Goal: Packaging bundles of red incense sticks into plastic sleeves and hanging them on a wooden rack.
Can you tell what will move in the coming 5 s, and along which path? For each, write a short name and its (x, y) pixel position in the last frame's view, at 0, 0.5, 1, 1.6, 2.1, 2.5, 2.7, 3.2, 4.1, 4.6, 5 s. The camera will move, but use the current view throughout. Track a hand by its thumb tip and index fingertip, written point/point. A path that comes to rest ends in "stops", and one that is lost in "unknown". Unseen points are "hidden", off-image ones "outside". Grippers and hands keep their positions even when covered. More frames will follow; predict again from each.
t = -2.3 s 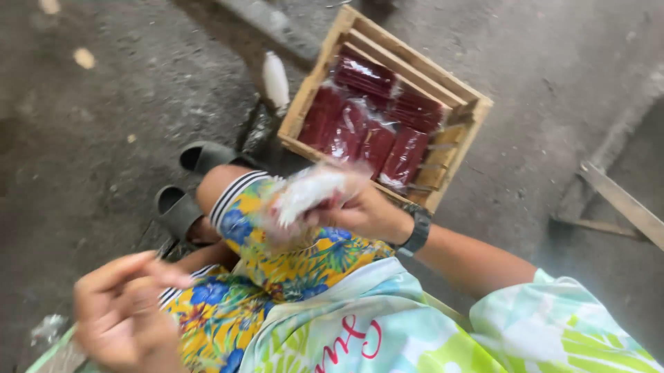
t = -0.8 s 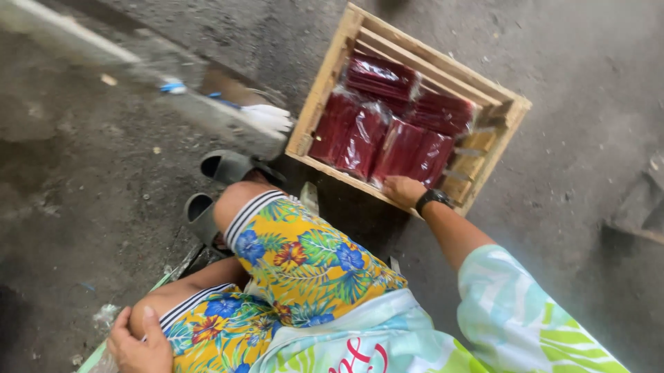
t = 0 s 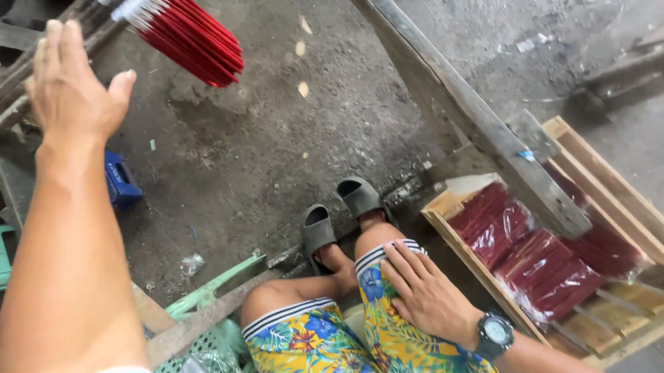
thin wooden rod: hidden hidden hidden (160, 346) (215, 268) (222, 262) (227, 259) (223, 274) (248, 281) stops
flat wax-speckled wooden rod: (67, 36) (127, 58) (220, 194) (224, 268) (184, 226) stops
bundle of red sticks with white loops: hidden hidden hidden (290, 333) (343, 273) (326, 265) (315, 261) (290, 267) (285, 328) stops
bundle of red sticks with white loops: (187, 36) (199, 63) (286, 188) (296, 239) (266, 187) stops
left hand: (129, 76)/(69, 26) (141, 93)/(136, 72) (260, 228)/(224, 211) (273, 333)/(219, 326) outside outside outside outside outside outside (207, 368)/(199, 364)
right hand: (390, 301)/(381, 261) (388, 300)/(381, 258) (396, 315)/(380, 281) outside/(351, 370) (351, 222)/(364, 222) unknown

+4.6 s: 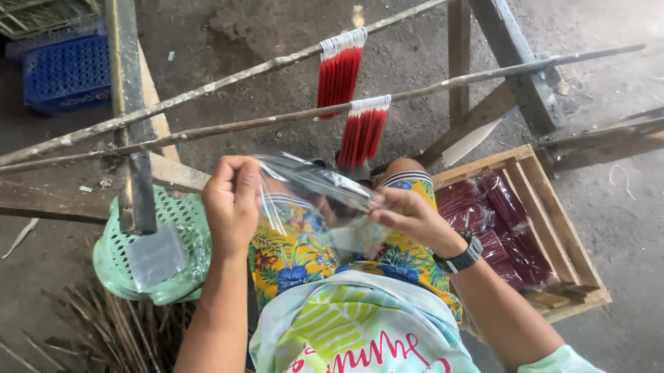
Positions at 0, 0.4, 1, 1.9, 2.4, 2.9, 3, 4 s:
bundle of red sticks with white loops: (364, 131) (364, 131) (364, 131) (364, 131) (360, 135) (356, 147) (359, 146) (345, 128)
clear plastic sleeve: (316, 205) (322, 195) (365, 202) (385, 189) (388, 186) (378, 184) (376, 184) (357, 184)
left hand: (252, 163)/(262, 171) (257, 169)/(250, 165) (372, 209)/(360, 207) (359, 117)/(340, 101) (378, 138)/(379, 136) (376, 145)/(377, 136) (379, 141)/(379, 131) (363, 120)/(359, 115)
right hand: (363, 219)/(368, 221) (382, 197)/(382, 194) (373, 191)/(373, 196) (402, 190)/(402, 189) (401, 189)/(402, 188) (378, 174)/(380, 172) (374, 175)/(376, 173) (373, 185)/(379, 173)

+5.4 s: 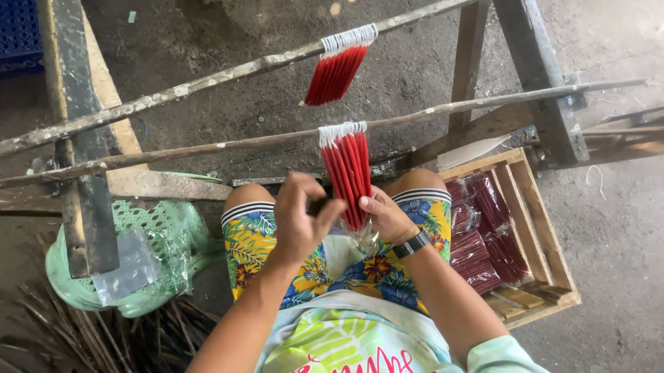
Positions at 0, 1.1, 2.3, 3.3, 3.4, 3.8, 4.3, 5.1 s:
flat wax-speckled wooden rod: (259, 65) (259, 65) (283, 64) (257, 129) (259, 131) (256, 125) (232, 109) (240, 111)
bundle of red sticks with white loops: (348, 174) (339, 155) (343, 152) (345, 150) (347, 152) (347, 149) stops
bundle of red sticks with white loops: (337, 68) (337, 68) (338, 65) (296, 157) (299, 167) (297, 171) (279, 140) (290, 141)
clear plastic sleeve: (360, 230) (337, 200) (341, 177) (329, 179) (333, 188) (341, 182) (339, 187) (339, 190)
left hand: (353, 208)/(331, 191) (319, 186)/(316, 187) (336, 92)/(313, 55) (320, 171)/(311, 164) (318, 189)/(317, 174) (323, 176)/(317, 174) (298, 125)/(285, 123) (301, 129)/(290, 129)
right hand: (355, 198)/(344, 190) (346, 195)/(348, 193) (351, 191)/(348, 189) (338, 187)/(340, 183) (342, 186)/(343, 184) (348, 195)/(349, 192) (337, 204)/(337, 195) (340, 199)/(337, 196)

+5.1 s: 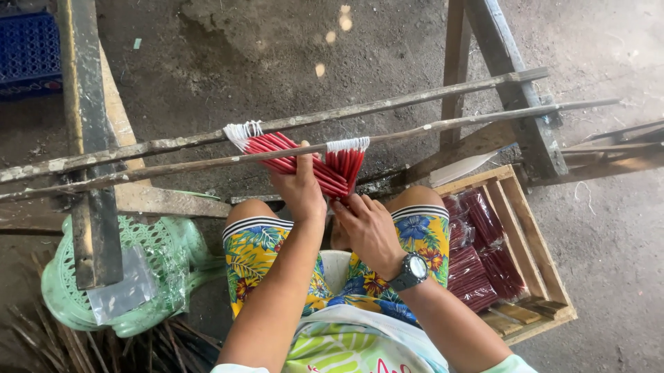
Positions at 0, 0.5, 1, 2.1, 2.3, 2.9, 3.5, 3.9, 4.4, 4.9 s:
thin wooden rod: (301, 150) (301, 150) (301, 150) (245, 139) (268, 177) outside outside outside outside outside
flat wax-speckled wooden rod: (244, 131) (242, 134) (261, 140) (222, 127) (242, 156) (226, 335) outside (216, 368) outside outside
bundle of red sticks with white loops: (345, 163) (345, 166) (355, 163) (364, 150) (373, 173) outside outside outside outside outside
bundle of red sticks with white loops: (290, 159) (290, 165) (309, 164) (337, 153) (339, 178) outside outside outside outside outside
clear plastic sleeve: (337, 204) (331, 210) (337, 216) (337, 187) (345, 216) outside outside outside outside outside
left hand: (302, 147)/(291, 147) (305, 154)/(294, 156) (339, 171)/(328, 168) (272, 148)/(264, 133) (260, 167)/(249, 163) outside outside outside outside outside
right hand: (338, 213)/(336, 210) (338, 207)/(334, 205) (342, 208)/(339, 209) (351, 189)/(347, 189) (364, 203)/(356, 202) outside outside outside/(370, 356) outside outside

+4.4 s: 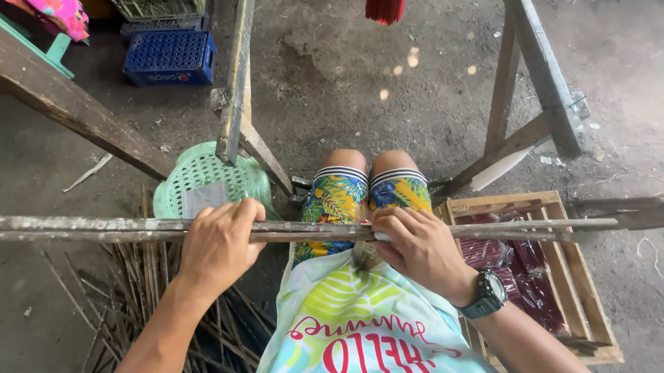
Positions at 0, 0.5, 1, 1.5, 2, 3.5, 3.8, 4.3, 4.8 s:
thin wooden rod: (280, 236) (266, 232) (250, 238) (206, 239) (228, 225) outside (42, 286) hidden hidden
flat wax-speckled wooden rod: (270, 226) (271, 223) (276, 226) (262, 207) (316, 206) (359, 199) (363, 201) (340, 218) (302, 230)
bundle of red sticks with white loops: (371, 252) (370, 251) (372, 253) (368, 250) (369, 249) (387, 231) (383, 231) (379, 240) (382, 239)
bundle of red sticks with white loops: (362, 251) (363, 250) (365, 252) (362, 247) (364, 245) (375, 227) (372, 227) (369, 237) (374, 237)
clear plastic sleeve: (366, 259) (366, 256) (368, 257) (366, 255) (368, 254) (378, 238) (376, 237) (372, 247) (373, 249)
left hand: (270, 238)/(259, 220) (296, 230)/(287, 228) (276, 249)/(268, 234) (264, 242)/(252, 232) (274, 232)/(260, 224) outside (46, 335)/(7, 335) (311, 219)/(315, 192) (309, 235)/(301, 230)
right hand: (370, 243)/(369, 228) (364, 239)/(368, 223) (373, 237)/(368, 217) (366, 235)/(361, 215) (371, 235)/(363, 216) (405, 223)/(408, 217) (404, 223)/(406, 218) (395, 241)/(394, 236) (382, 269)/(376, 259)

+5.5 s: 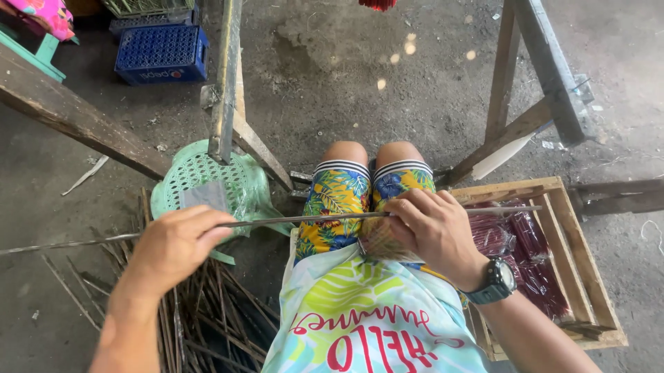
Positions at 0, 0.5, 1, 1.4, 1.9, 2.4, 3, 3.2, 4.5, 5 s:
flat wax-speckled wooden rod: (244, 223) (107, 248) (107, 237) (98, 242) (26, 311) hidden hidden hidden hidden hidden
bundle of red sticks with white loops: (386, 238) (372, 239) (375, 233) (375, 233) (375, 223) (371, 218) (382, 217) (383, 220) (413, 198) (437, 203)
bundle of red sticks with white loops: (373, 235) (363, 236) (364, 230) (364, 230) (363, 221) (360, 215) (370, 212) (372, 215) (401, 194) (427, 197)
clear plastic sleeve: (379, 242) (368, 243) (369, 237) (369, 237) (369, 227) (366, 223) (376, 224) (377, 226) (406, 201) (439, 207)
left hand: (230, 233)/(234, 224) (121, 240)/(102, 253) (112, 216)/(100, 252) (73, 226)/(71, 262) outside/(33, 335) (226, 225)/(223, 222) (363, 233)/(357, 232) (363, 233)/(360, 233) (379, 193)/(370, 200) (418, 185)/(409, 191)
right hand: (385, 216)/(387, 209) (362, 222)/(359, 207) (370, 209)/(370, 202) (371, 209)/(374, 203) (374, 191)/(375, 183) (355, 180)/(354, 177) (392, 184)/(385, 185) (389, 209)/(385, 210) (441, 193)/(436, 194) (477, 202)/(478, 206)

